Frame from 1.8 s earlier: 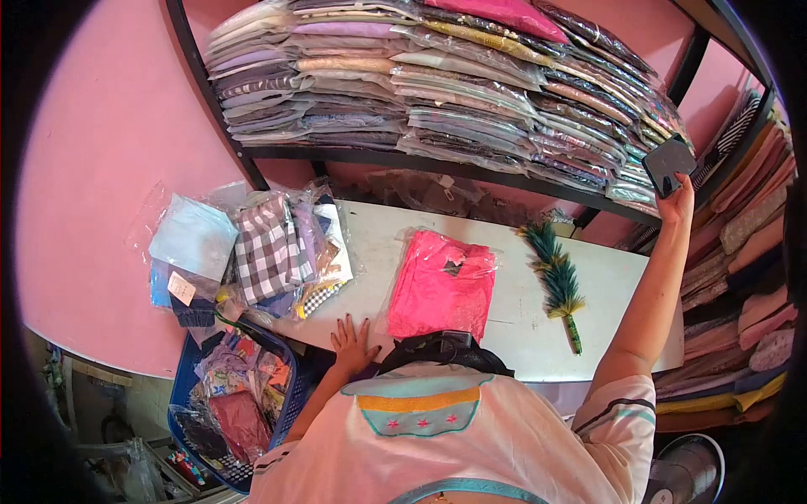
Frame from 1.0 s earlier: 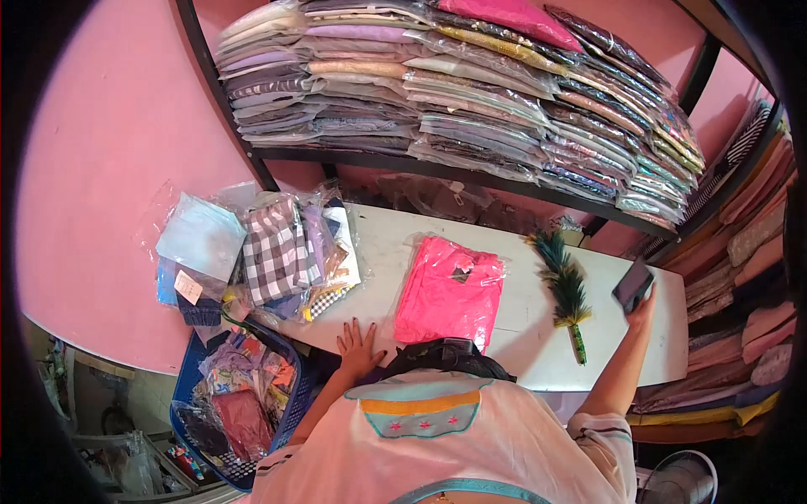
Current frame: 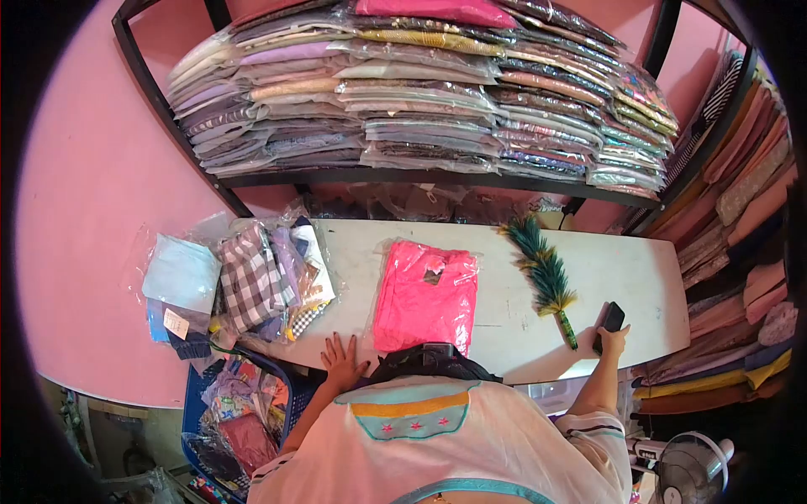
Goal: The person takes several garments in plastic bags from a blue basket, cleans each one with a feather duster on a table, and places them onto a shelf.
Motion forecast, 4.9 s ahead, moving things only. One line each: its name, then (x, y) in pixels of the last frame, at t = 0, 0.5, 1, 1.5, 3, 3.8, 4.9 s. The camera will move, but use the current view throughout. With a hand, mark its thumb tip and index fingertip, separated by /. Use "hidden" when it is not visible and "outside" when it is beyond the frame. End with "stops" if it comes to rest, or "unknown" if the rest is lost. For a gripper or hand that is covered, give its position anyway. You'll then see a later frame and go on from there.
black smartphone: (609, 326) (666, 172) (719, 70) hidden hidden hidden hidden
green feather duster: (545, 275) (545, 275) (545, 275) (545, 275) (545, 275) (543, 277) (437, 280)
left hand: (368, 365)/(352, 338) (374, 352)/(353, 322) (363, 333)/(338, 317) (366, 332)/(339, 319) (368, 335)/(339, 318) (393, 316)/(381, 297) (380, 354)/(376, 339)
right hand: (599, 328)/(630, 324) (648, 189)/(694, 183) (700, 79)/(742, 93) unknown

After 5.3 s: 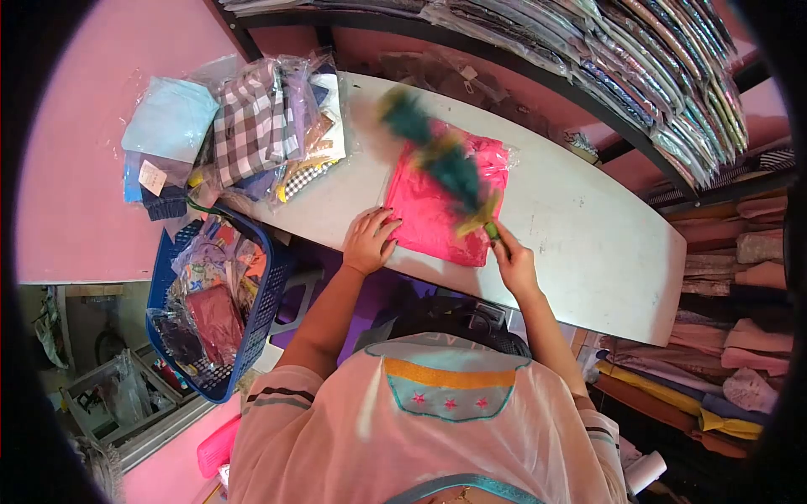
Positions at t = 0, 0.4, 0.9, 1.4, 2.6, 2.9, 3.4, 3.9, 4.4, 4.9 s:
green feather duster: (446, 168) (459, 163) (473, 185) (491, 202) (509, 223) (595, 265) (618, 254) (529, 215) (469, 221) (527, 185)
bright pink garment in plastic bag: (444, 197) (444, 197) (444, 197) (465, 207) (480, 219) (509, 223) (563, 203) (517, 203) (527, 200) (527, 200)
left hand: (393, 242)/(398, 222) (393, 241)/(398, 221) (393, 242)/(399, 222) (430, 291)/(446, 290) (438, 189)/(430, 181) (476, 189)/(472, 176) (490, 219)/(509, 214) (421, 170)/(421, 175) (409, 166)/(411, 165) (464, 194)/(461, 164)
right hand: (492, 244)/(494, 221) (494, 248)/(498, 224) (507, 263)/(514, 241) (518, 284)/(525, 263) (528, 308)/(540, 290) (576, 327)/(588, 315) (591, 324)/(603, 313) (543, 295)/(554, 276) (526, 293)/(530, 270) (535, 259)/(546, 240)

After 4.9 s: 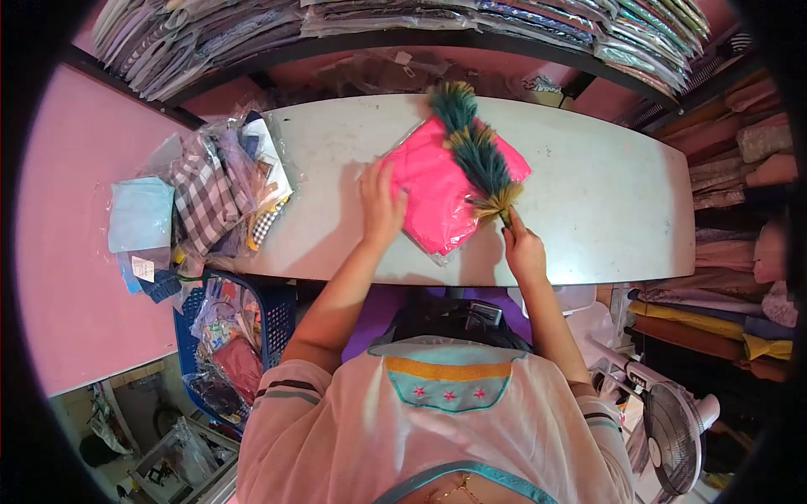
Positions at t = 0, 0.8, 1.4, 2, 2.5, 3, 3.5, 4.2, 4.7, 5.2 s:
green feather duster: (479, 154) (571, 185) (601, 193) stops
bright pink garment in plastic bag: (448, 184) (459, 176) (438, 185) (419, 188) (415, 177) (418, 180) (419, 172) (423, 181) (422, 194) (431, 157)
left hand: (404, 191)/(388, 163) (453, 256)/(460, 226) (355, 206)/(345, 182) (386, 178)/(374, 150) (342, 155)/(346, 147) (347, 148)/(350, 142) (392, 145)/(376, 120) (379, 162)/(351, 138) (388, 219)/(376, 198) (389, 212)/(360, 172)
right hand: (505, 232)/(510, 208) (570, 257)/(584, 240) (467, 252)/(462, 242) (442, 223)/(446, 195) (455, 113)/(445, 109) (463, 115)/(458, 111) (432, 134)/(440, 106) (463, 134)/(486, 113) (454, 173)/(465, 153) (498, 168)/(503, 124)

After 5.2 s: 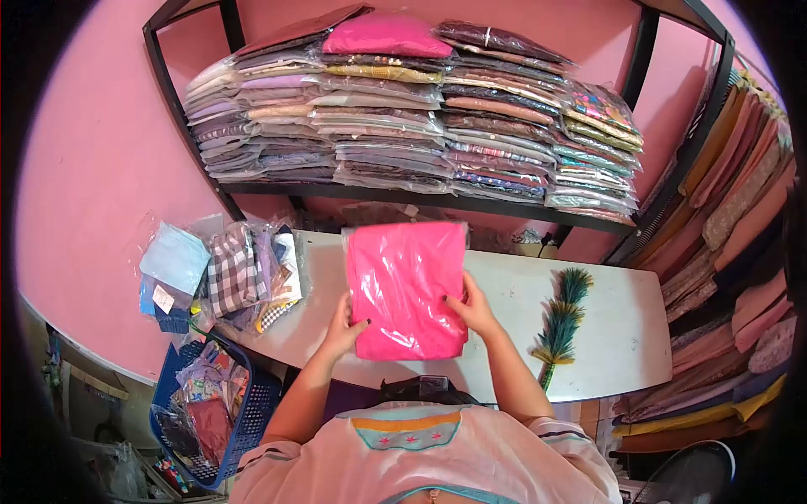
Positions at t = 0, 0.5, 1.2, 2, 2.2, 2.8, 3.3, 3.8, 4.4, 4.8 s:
bright pink garment in plastic bag: (406, 290) (424, 128) (397, 24) (392, 21) (392, 21) (392, 21) (392, 21) hidden hidden hidden
left hand: (368, 322)/(353, 290) (329, 106)/(320, 85) (322, 33)/(341, 9) (308, 60)/(320, 29) (296, 224)/(309, 208) (328, 474)/(325, 471) (230, 431)/(226, 423) (203, 424)/(197, 419) (254, 384)/(251, 374) (246, 380)/(243, 370)
right hand: (448, 298)/(455, 266) (492, 76)/(496, 53) (403, 26)/(402, 8) (415, 51)/(410, 21) (478, 175)/(478, 143) (462, 334)/(461, 318) (433, 363)/(426, 340) (349, 356)/(359, 332) (350, 360)/(360, 332) unknown

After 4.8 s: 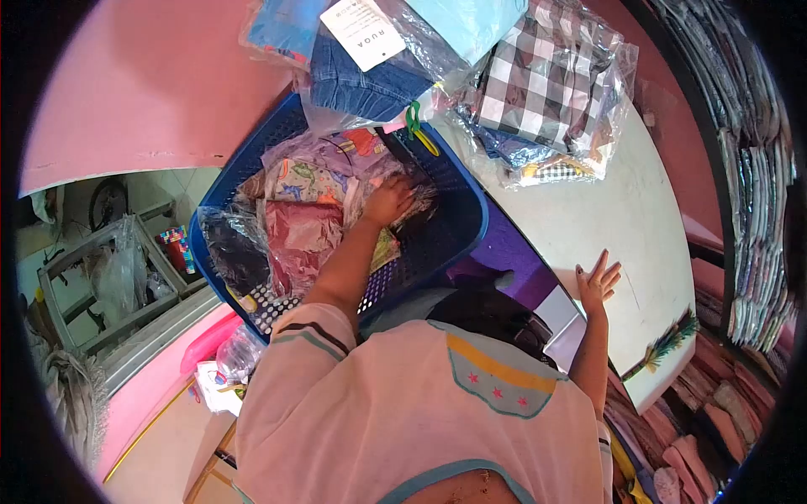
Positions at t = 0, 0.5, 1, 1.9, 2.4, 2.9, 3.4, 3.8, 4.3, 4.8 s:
green feather duster: (663, 345) (663, 345) (663, 345) (663, 345) (666, 345) (661, 337) (619, 271) (611, 258) (650, 253) (622, 259)
maroon garment in plastic bag: (303, 242) (304, 242) (387, 179) (392, 186) stops
green cartoon-print garment in plastic bag: (383, 248) (383, 248) (383, 248) (369, 281) (649, 305) (640, 253) (637, 251) stops
left hand: (405, 198)/(408, 181) (351, 232)/(343, 215) (385, 211)/(386, 200) (350, 268)/(354, 257) (622, 265)/(639, 250) (628, 214)/(607, 195) (588, 256)/(588, 250) (586, 230)/(586, 224) (612, 251)/(630, 225) (614, 249)/(632, 225)

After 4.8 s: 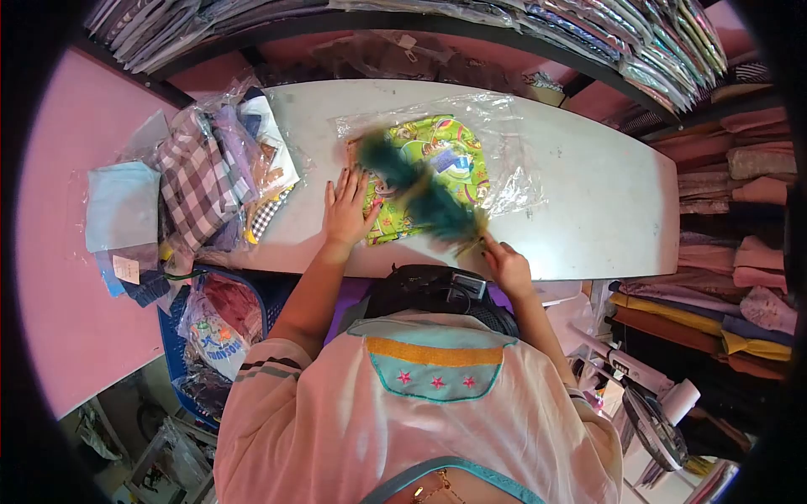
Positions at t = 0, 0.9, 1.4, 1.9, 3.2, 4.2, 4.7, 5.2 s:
green feather duster: (422, 193) (430, 151) (415, 208) (507, 161) (598, 202) (467, 217) (448, 179) (367, 223)
green cartoon-print garment in plastic bag: (421, 176) (421, 176) (421, 176) (421, 176) (422, 172) (431, 193) stops
left hand: (376, 205)/(365, 172) (375, 204)/(354, 169) (375, 210)/(358, 172) (373, 207)/(373, 181) (473, 211)/(476, 199) (323, 188)/(317, 184) (303, 195)/(299, 190) (310, 213)/(291, 192)
right hand: (491, 253)/(489, 230) (464, 212)/(465, 190) (488, 253)/(486, 233) (514, 232)/(522, 214) (580, 257)/(591, 246) (519, 277)/(519, 258) (492, 247)/(494, 226) (447, 248)/(438, 229)

